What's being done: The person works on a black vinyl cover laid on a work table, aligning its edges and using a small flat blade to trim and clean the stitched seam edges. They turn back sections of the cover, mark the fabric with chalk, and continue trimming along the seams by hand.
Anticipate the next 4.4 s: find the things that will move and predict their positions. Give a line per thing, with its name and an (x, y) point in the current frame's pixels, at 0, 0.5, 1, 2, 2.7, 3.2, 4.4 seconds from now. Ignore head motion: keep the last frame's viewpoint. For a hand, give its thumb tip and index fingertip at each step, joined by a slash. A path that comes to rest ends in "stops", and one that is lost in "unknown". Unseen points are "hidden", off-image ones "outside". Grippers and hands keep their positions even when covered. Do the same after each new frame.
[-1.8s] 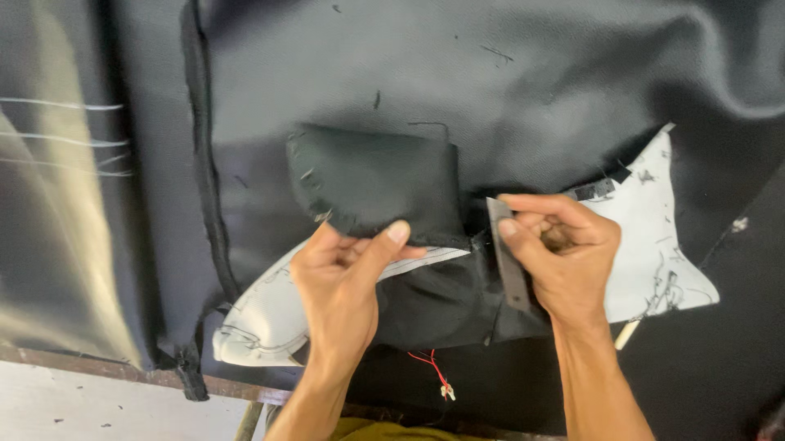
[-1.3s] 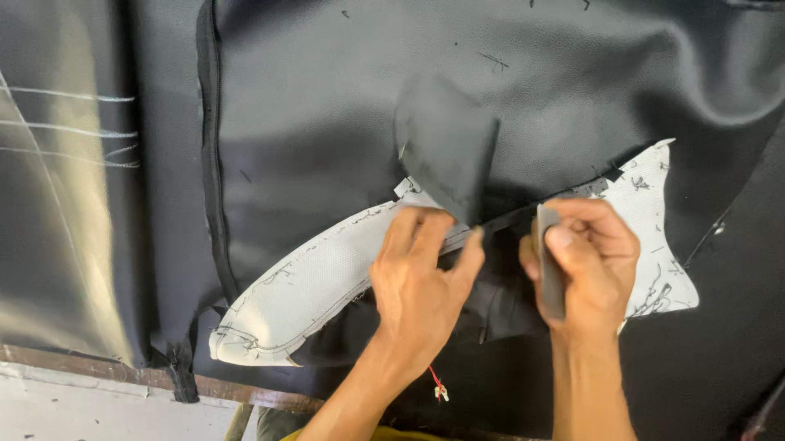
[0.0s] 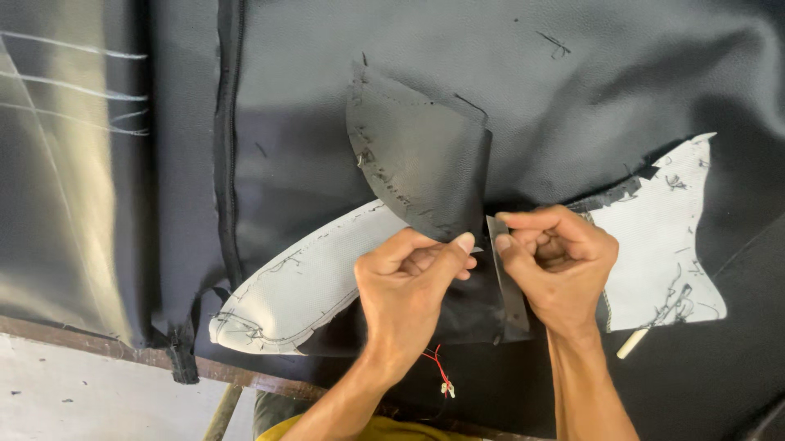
flat metal cutter blade: (508, 277) (499, 279) (497, 262) (476, 280) (471, 281) (480, 265) (446, 275)
black vinyl cover with white backing: (454, 223) (447, 224) (437, 233) (431, 221) (417, 225) (400, 232) (389, 235)
left hand: (466, 240)/(459, 252) (445, 242)/(436, 259) (415, 248)/(406, 259) (436, 238)/(435, 243) (412, 245)/(409, 254) (385, 246)/(379, 234) (388, 250)/(383, 283)
right hand: (502, 234)/(505, 218) (493, 238)/(499, 220) (498, 230)/(505, 208) (474, 236)/(476, 223) (467, 243)/(469, 226) (484, 228)/(489, 210) (449, 243)/(455, 224)

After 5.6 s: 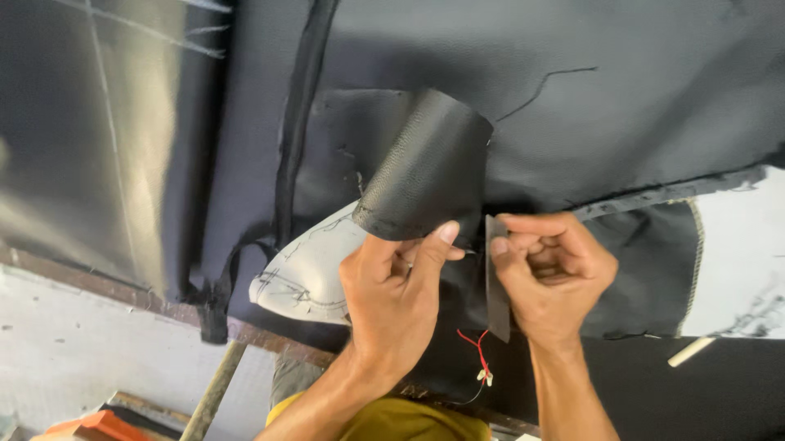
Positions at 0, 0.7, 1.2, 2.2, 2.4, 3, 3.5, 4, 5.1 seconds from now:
flat metal cutter blade: (495, 279) (494, 278) (484, 265) (469, 297) (456, 284) (452, 278) (449, 277) (444, 295) (430, 285)
black vinyl cover with white backing: (456, 211) (444, 225) (422, 231) (433, 213) (418, 217) (412, 220) (393, 221) (387, 214) (381, 217)
left hand: (450, 228)/(442, 213) (423, 233)/(409, 227) (385, 237)/(375, 221) (427, 241)/(415, 240) (421, 248)/(405, 257) (411, 252)/(392, 263) (390, 255)/(359, 270) (391, 243)/(369, 253) (370, 248)/(343, 267)
right hand: (501, 239)/(513, 223) (495, 239)/(505, 221) (489, 230)/(502, 209) (486, 253)/(497, 245) (464, 243)/(473, 230) (458, 239)/(466, 222) (452, 239)/(462, 219) (457, 251)/(466, 241) (432, 244)/(435, 229)

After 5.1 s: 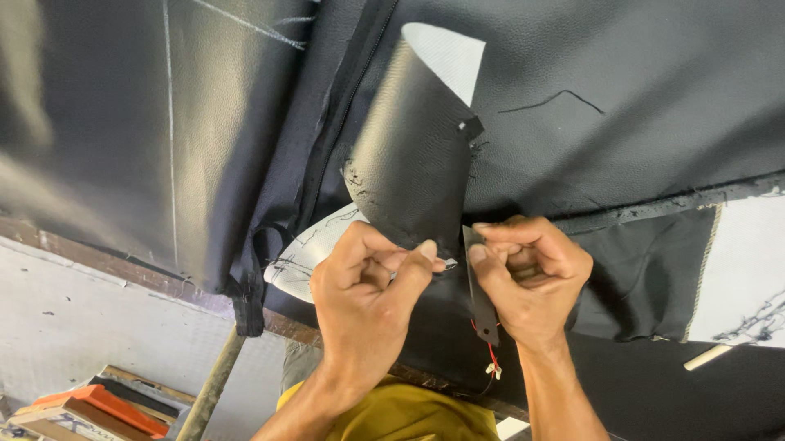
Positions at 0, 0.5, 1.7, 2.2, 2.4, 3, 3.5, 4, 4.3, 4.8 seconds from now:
flat metal cutter blade: (478, 287) (484, 282) (453, 292) (451, 286) (477, 290) (430, 293) (420, 278) (461, 291) (459, 319) (407, 294)
black vinyl cover with white backing: (434, 218) (413, 220) (408, 222) (394, 222) (389, 222) (381, 219) (372, 225) (369, 219) (369, 219) (361, 223)
left hand: (426, 249)/(399, 267) (395, 245)/(368, 261) (412, 254)/(388, 268) (383, 255)/(357, 275) (387, 248)/(365, 257) (365, 244)/(340, 267) (344, 252)/(318, 273) (397, 272)/(354, 240) (380, 255)/(377, 234) (369, 255)/(366, 254)
right hand: (480, 246)/(487, 232) (488, 244)/(496, 229) (457, 251)/(460, 238) (459, 252)/(465, 231) (482, 256)/(489, 240) (436, 257)/(440, 237) (430, 248)/(438, 228) (479, 265)/(477, 250) (474, 281)/(476, 266) (414, 257)/(419, 239)

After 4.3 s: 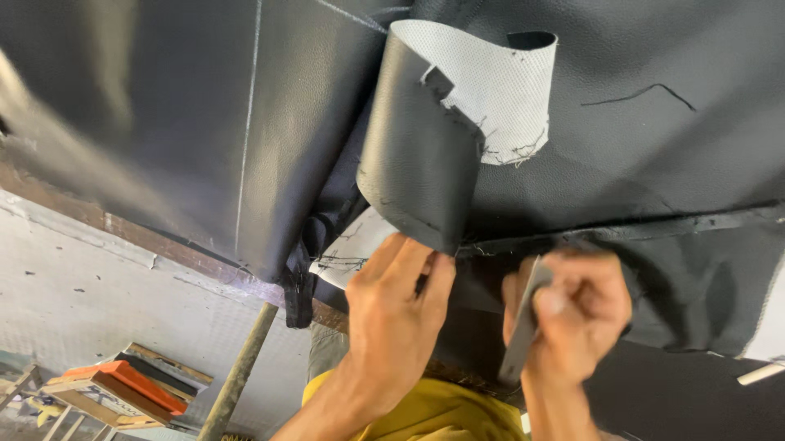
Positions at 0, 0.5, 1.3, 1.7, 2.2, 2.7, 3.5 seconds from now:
flat metal cutter blade: (524, 321) (462, 292) (455, 293) (448, 293) (489, 292) (489, 294) (436, 296)
black vinyl cover with white backing: (437, 216) (420, 218) (406, 219) (406, 223) (404, 215) (429, 214) (394, 218)
left hand: (446, 252)/(445, 231) (432, 251)/(428, 250) (407, 253)/(404, 245) (408, 259)/(404, 259) (435, 269)/(403, 240) (433, 251)/(423, 241) (401, 257)/(395, 256)
right hand: (541, 283)/(541, 268) (470, 255)/(477, 237) (461, 259)/(468, 240) (453, 257)/(460, 238) (499, 265)/(509, 251) (508, 275)/(521, 258) (444, 259)/(449, 242)

